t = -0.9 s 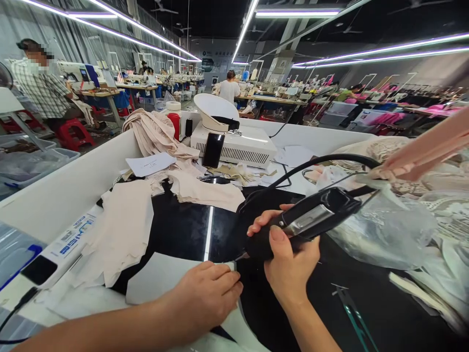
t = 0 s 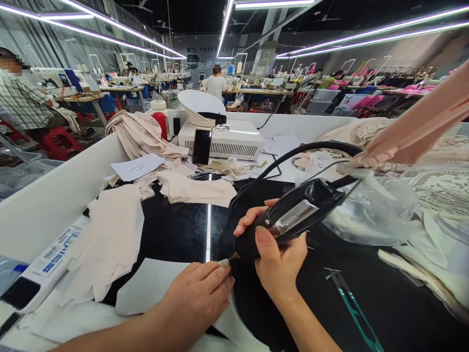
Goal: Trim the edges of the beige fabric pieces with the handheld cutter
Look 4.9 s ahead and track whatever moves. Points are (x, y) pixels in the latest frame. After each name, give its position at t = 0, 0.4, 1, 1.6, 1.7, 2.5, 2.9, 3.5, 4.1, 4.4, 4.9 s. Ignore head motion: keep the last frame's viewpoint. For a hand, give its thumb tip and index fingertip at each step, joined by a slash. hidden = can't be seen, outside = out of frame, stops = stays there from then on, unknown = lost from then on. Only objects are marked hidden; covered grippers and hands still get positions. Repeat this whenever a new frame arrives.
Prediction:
black handheld electric cutter: (290, 216) (290, 215) (290, 214) (293, 216) (293, 217) (289, 217) (285, 218) (328, 220) (372, 264) (352, 262) (344, 258)
off-white curved fabric piece: (173, 288) (173, 289) (172, 288) (172, 288) (172, 288) (173, 288) (173, 287) (174, 276) (169, 269) stops
left hand: (228, 290)/(232, 278) (229, 292)/(231, 275) (231, 293)/(231, 274) (230, 290)/(229, 275) (230, 290)/(229, 275) (230, 291)/(230, 273) (232, 294)/(230, 271) (215, 267)/(217, 256) (237, 317)/(236, 296) (235, 312)/(234, 295) (236, 311)/(234, 300)
right hand: (250, 218)/(267, 208) (252, 218)/(266, 207) (251, 216)/(267, 205) (253, 218)/(268, 206) (254, 219)/(267, 207) (250, 216)/(265, 207) (248, 220)/(259, 208) (278, 224)/(289, 210) (306, 263)/(310, 240) (296, 258)/(303, 237) (289, 258)/(299, 236)

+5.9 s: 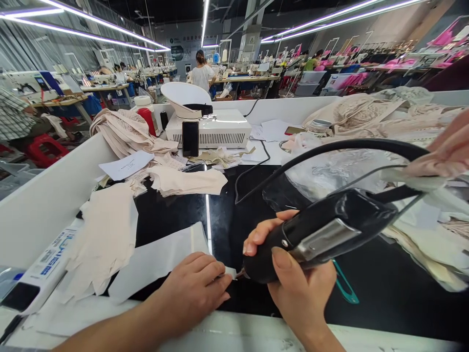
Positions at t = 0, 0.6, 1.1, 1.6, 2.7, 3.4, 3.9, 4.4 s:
black handheld electric cutter: (320, 233) (354, 245) (340, 241) (336, 237) (310, 225) (324, 238) (325, 241) (333, 244)
off-white curved fabric piece: (167, 256) (170, 261) stops
left hand: (234, 290)/(232, 279) (228, 283)/(228, 277) (228, 284)/(224, 283) (228, 285)/(224, 285) (228, 284)/(222, 285) (226, 281)/(220, 285) stops
right hand: (269, 238)/(277, 220) (290, 251)/(294, 226) (289, 248)/(298, 222) (288, 239)/(297, 218) (261, 228)/(275, 212) (280, 239)/(287, 217) (273, 247)/(280, 222) (278, 251)/(291, 224)

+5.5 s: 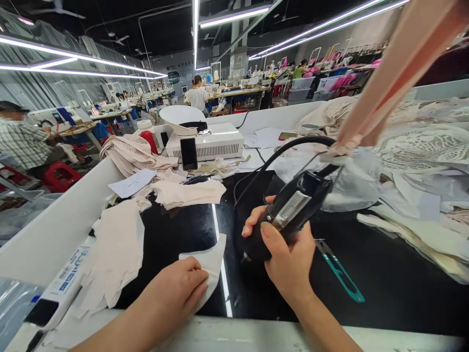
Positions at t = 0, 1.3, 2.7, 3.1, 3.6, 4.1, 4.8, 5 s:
black handheld electric cutter: (289, 211) (250, 201) (245, 221) (245, 220) (268, 213) (263, 214) (258, 229) (251, 213)
off-white curved fabric piece: (199, 274) (192, 285) (190, 286) (191, 285) (194, 274) (194, 273) (198, 277) (197, 276)
left hand: (200, 280)/(203, 291) (209, 282)/(216, 255) (210, 284)/(223, 245) (207, 270)/(210, 250) (191, 278)/(201, 281) (193, 250)/(203, 249) (192, 257)/(203, 253) (192, 257)/(203, 253)
right hand: (255, 215)/(268, 204) (224, 207)/(232, 205) (217, 229)/(229, 211) (215, 229)/(226, 216) (233, 221)/(243, 207) (231, 223)/(239, 210) (242, 232)/(250, 212) (230, 213)/(240, 198)

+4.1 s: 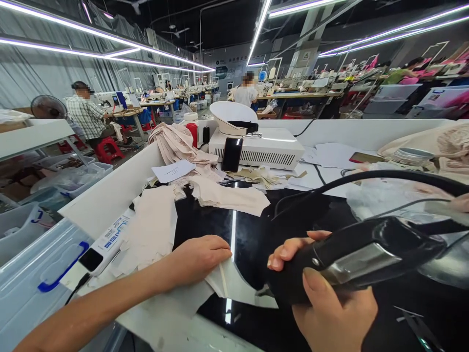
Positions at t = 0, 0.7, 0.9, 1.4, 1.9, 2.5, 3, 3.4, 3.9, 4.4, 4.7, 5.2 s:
black handheld electric cutter: (355, 258) (341, 274) (332, 250) (289, 207) (294, 209) (295, 214) (319, 225) (303, 226) (309, 233) (384, 266) (398, 279) (378, 262)
left hand: (220, 255)/(230, 258) (217, 263)/(229, 263) (217, 262)/(229, 262) (218, 263)/(229, 265) (219, 263)/(229, 266) (217, 262)/(227, 267) (227, 275)/(229, 277) (222, 275)/(230, 279) (219, 277)/(229, 279) (236, 292)/(241, 294) (235, 296)/(240, 299) (233, 296)/(242, 301)
right hand: (298, 252)/(306, 238) (318, 271)/(322, 246) (299, 239)/(309, 223) (252, 208)/(268, 201) (256, 208)/(271, 202) (255, 214)/(269, 206) (275, 224)/(288, 213) (261, 225)/(275, 216) (263, 230)/(280, 222) (312, 259)/(326, 243) (314, 267)/(332, 251) (309, 254)/(322, 240)

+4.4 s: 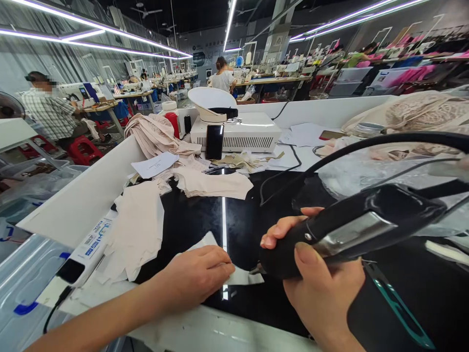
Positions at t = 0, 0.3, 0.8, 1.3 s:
black handheld electric cutter: (352, 228) (364, 238) (348, 225) (326, 219)
right hand: (292, 231)/(303, 215) (294, 239)/(308, 222) (288, 228)/(300, 213) (272, 221)/(283, 208)

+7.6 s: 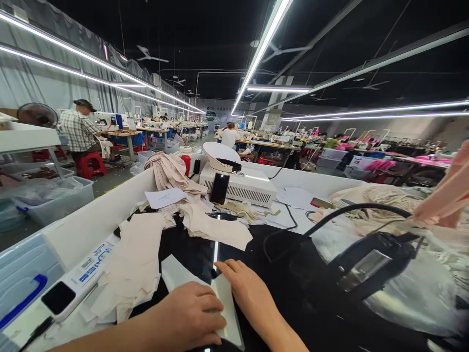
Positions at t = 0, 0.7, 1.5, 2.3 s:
left hand: (227, 347)/(221, 327) (213, 333)/(220, 311) (213, 331)/(216, 322) (214, 345)/(220, 332)
right hand: (236, 275)/(215, 264) (243, 294)/(221, 282) (244, 305)/(215, 286) unknown

